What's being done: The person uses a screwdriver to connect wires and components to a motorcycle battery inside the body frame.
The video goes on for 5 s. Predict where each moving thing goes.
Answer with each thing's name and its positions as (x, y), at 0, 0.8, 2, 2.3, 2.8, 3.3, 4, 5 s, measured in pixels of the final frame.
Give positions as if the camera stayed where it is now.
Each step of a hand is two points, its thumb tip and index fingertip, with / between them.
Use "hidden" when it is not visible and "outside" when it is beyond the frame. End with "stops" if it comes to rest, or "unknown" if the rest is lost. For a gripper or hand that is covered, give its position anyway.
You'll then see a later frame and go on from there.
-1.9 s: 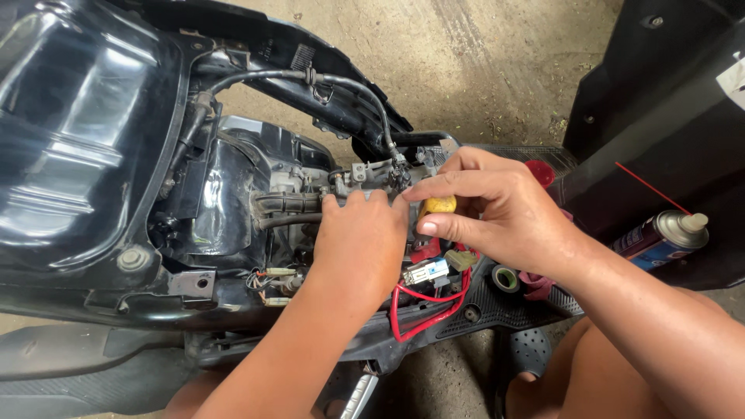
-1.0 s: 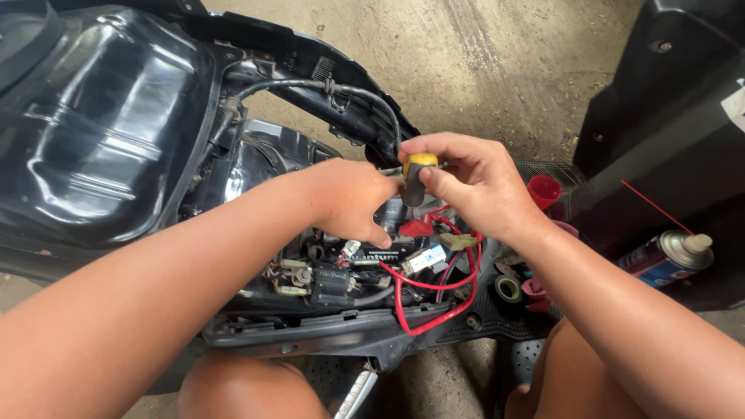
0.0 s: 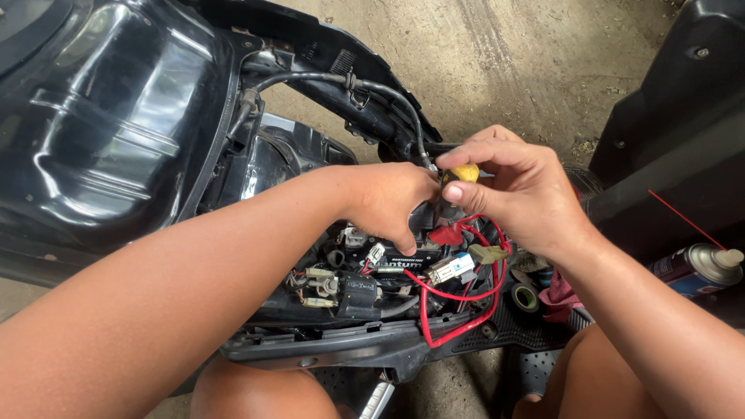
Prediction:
stubby yellow and black screwdriver: (458, 186) (458, 183) (480, 223) (472, 220) (460, 217) (477, 198) (474, 207) (475, 209)
red cable with terminal cap and connectors: (496, 289) (496, 289) (494, 298) (493, 299) (487, 301) (493, 297) (492, 305) (502, 298)
left hand: (405, 254)/(435, 218) (408, 249)/(435, 214) (407, 249)/(436, 217) (407, 248)/(442, 194) (396, 261)/(445, 182) (406, 248)/(448, 174) (408, 247)/(434, 190) (431, 214)/(438, 207)
right hand: (452, 188)/(442, 160) (460, 180)/(447, 157) (454, 256)/(447, 220) (441, 260)/(452, 224) (434, 255)/(452, 230) (448, 238)/(467, 217) (445, 243)/(456, 212) (448, 234)/(454, 209)

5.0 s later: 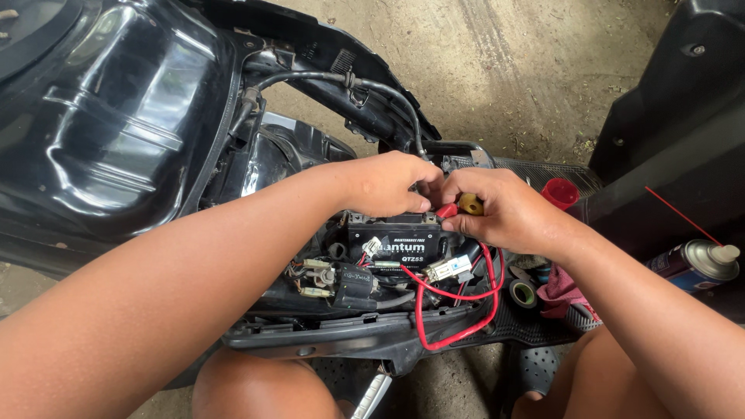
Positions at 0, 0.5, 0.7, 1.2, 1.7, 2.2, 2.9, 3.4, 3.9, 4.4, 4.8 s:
left hand: (427, 210)/(434, 204) (427, 207)/(431, 199) (428, 206)/(427, 199) (432, 205)/(427, 197) (432, 204)/(432, 199) (428, 206)/(420, 197) (425, 209)/(421, 200) (428, 206)/(434, 199) (423, 208)/(424, 202) stops

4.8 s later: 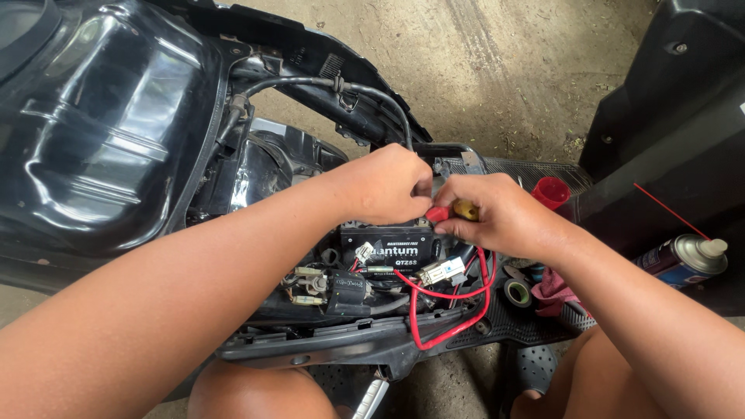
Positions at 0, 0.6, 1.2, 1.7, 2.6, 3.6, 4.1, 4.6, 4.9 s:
stubby yellow and black screwdriver: (464, 209) (479, 201) (534, 231) (530, 220) (518, 188) (499, 194) (509, 187) (506, 184) (498, 185)
red cable with terminal cap and connectors: (487, 290) (483, 290) (499, 330) (467, 345) (484, 359) stops
small metal terminal bolt: hidden hidden hidden (423, 204) (476, 185) hidden hidden hidden hidden
left hand: (421, 204)/(420, 200) (427, 195)/(424, 192) (420, 200)/(427, 190) (410, 196)/(424, 190) (467, 195)/(482, 154) (451, 185)/(450, 124) (342, 108)/(345, 91) outside (8, 53)/(7, 36)
right hand: (438, 233)/(441, 209) (453, 221)/(458, 200) (513, 257)/(508, 238) (495, 309)/(487, 292) (480, 183)/(478, 178) (453, 197)/(455, 184) (470, 176)/(464, 173) (478, 177)/(467, 170) (463, 180)/(455, 169)

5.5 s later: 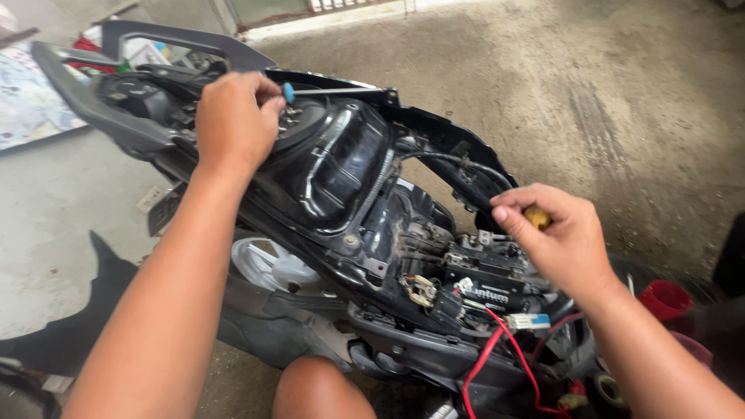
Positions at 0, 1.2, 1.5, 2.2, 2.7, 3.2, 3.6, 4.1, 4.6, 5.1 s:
stubby yellow and black screwdriver: (536, 218) (470, 202) (467, 200) (458, 203) (459, 208) (456, 207) (457, 208) (459, 213) (453, 209) (459, 208)
left hand: (287, 107)/(283, 99) (441, 258)/(441, 254) (440, 258)/(444, 251) (440, 255)/(436, 256) (442, 256)/(440, 254) (456, 238)/(456, 225) (459, 241)/(461, 229) (457, 243)/(461, 229) (455, 249)/(451, 234) (458, 249)/(461, 234)
right hand: (498, 215)/(498, 205) (454, 210)/(472, 183) (450, 208)/(469, 184) (440, 208)/(458, 189) (450, 205)/(450, 189) (458, 196)/(449, 188) stops

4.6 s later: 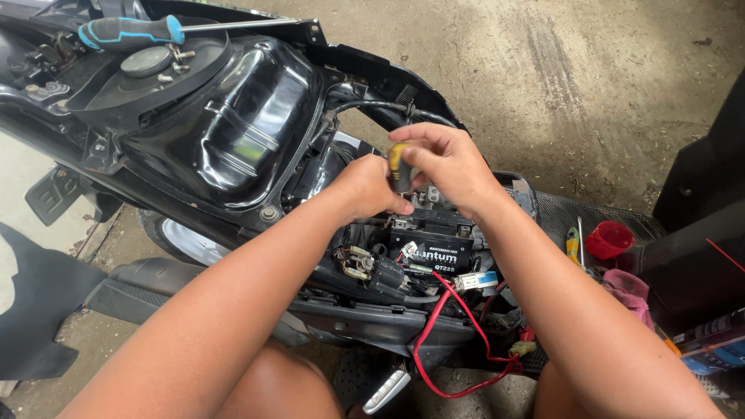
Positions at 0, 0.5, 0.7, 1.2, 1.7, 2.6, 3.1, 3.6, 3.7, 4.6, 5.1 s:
left hand: (405, 213)/(401, 196) (408, 212)/(411, 196) (399, 212)/(409, 196) (403, 218)/(400, 196) (404, 213)/(409, 188) (402, 207)/(407, 189) (401, 205)/(417, 182) (401, 207)/(417, 175) (402, 211)/(421, 173) (408, 207)/(428, 164) (400, 205)/(431, 157)
right hand: (403, 154)/(393, 142) (404, 151)/(397, 145) (410, 149)/(402, 144) (411, 152)/(401, 137) (433, 156)/(423, 158) (416, 219)/(412, 213) stops

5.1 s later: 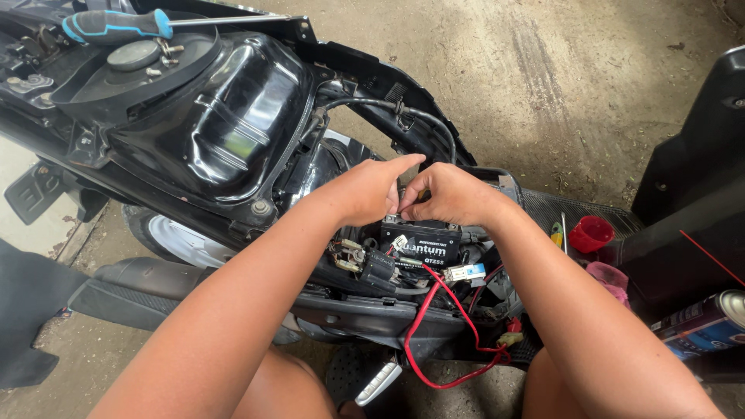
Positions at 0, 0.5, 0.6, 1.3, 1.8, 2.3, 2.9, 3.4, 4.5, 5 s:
black Quantum motorcycle battery: (420, 242) (420, 242) (420, 242) (420, 242) (420, 242) (421, 240) (418, 231) (418, 231) (571, 184) (525, 191)
left hand: (390, 202)/(421, 155) (390, 186)/(413, 141) (390, 175)/(410, 128) (141, 30)/outside (229, 44)/(213, 1) (392, 216)/(392, 180) (375, 209)/(387, 191) (370, 205)/(383, 189) (362, 203)/(374, 178) (374, 210)/(376, 180)
right hand: (409, 218)/(402, 213) (407, 216)/(407, 213) (406, 213)/(406, 210) (406, 210)/(400, 209) (397, 211)/(394, 209) (418, 206)/(421, 188) (429, 246)/(431, 198) (422, 242)/(429, 209) (567, 190)/(614, 156) (514, 205)/(556, 202)

